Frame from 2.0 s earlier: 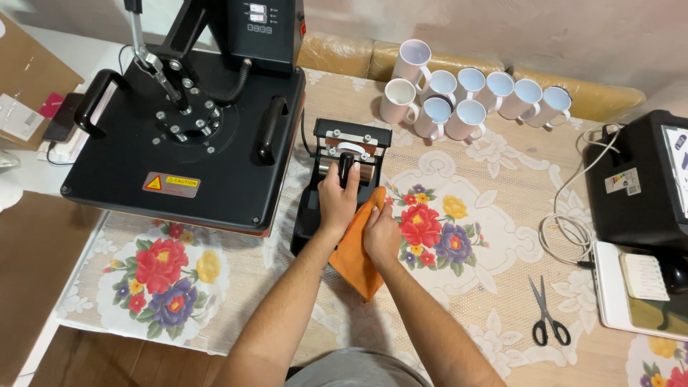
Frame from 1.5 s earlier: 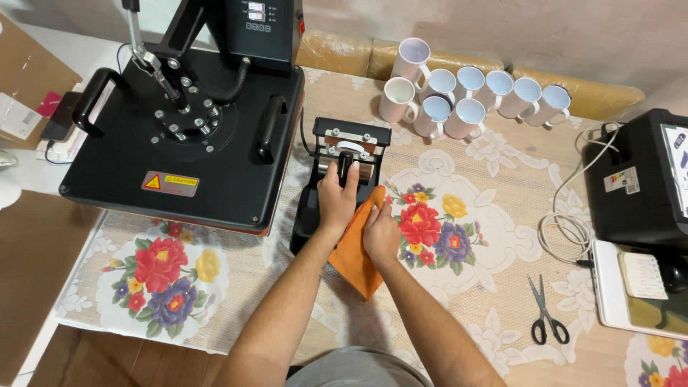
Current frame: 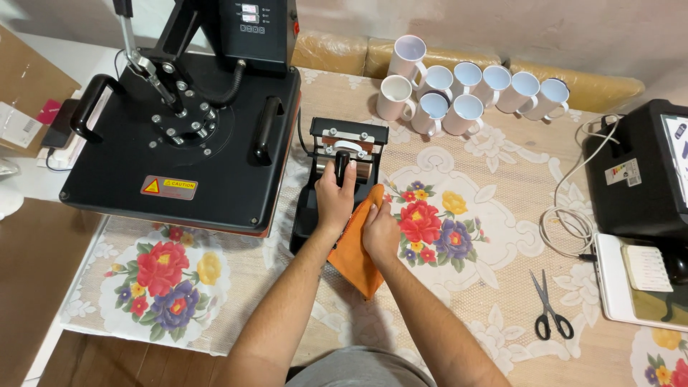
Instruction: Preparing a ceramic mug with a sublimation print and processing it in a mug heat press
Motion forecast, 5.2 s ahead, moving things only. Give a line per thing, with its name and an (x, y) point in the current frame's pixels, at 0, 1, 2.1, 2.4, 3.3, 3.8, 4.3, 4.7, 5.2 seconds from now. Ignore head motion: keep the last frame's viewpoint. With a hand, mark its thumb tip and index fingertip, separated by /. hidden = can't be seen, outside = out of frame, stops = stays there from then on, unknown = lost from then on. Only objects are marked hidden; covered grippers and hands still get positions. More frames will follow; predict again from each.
orange cloth: (356, 250) (356, 250) (357, 254) (374, 259) (465, 293) (406, 302) (420, 243) (378, 242) (368, 243)
left hand: (353, 162)/(347, 180) (352, 162)/(346, 179) (351, 162)/(344, 177) (384, 239)/(357, 221) (465, 293)/(446, 264) (387, 274)/(381, 249) (338, 269)/(340, 268) (337, 260)/(339, 257) (355, 164)/(332, 146)
right hand: (374, 206)/(382, 204) (374, 206)/(381, 205) (370, 211)/(380, 206) (377, 253)/(377, 239) (482, 250)/(457, 249) (432, 295)/(420, 288) (408, 234)/(422, 249) (375, 215)/(390, 211) (370, 215)/(381, 217)

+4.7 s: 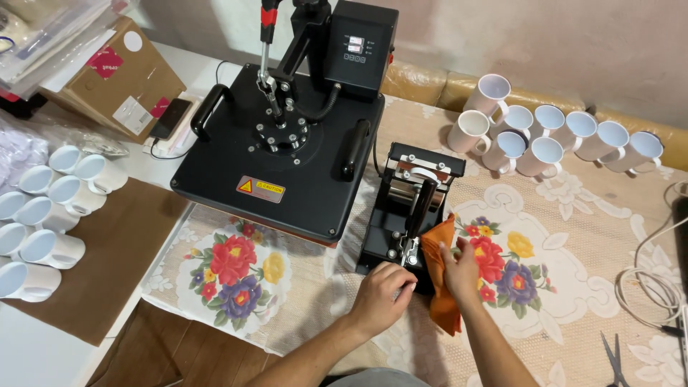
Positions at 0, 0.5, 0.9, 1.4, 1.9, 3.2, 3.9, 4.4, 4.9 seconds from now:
orange cloth: (440, 271) (430, 270) (424, 280) stops
black mug press lever: (423, 201) (425, 193) (419, 188) (421, 188) (421, 188) (418, 191) stops
left hand: (413, 283)/(415, 280) (445, 194)/(422, 173) (441, 171)/(437, 191) (440, 173)/(432, 196) (437, 173)/(429, 194) (428, 186)/(429, 201) (428, 178)/(427, 197) stops
right hand: (442, 244)/(455, 242) (437, 242)/(444, 247) (436, 246)/(441, 252) (440, 239)/(443, 245) stops

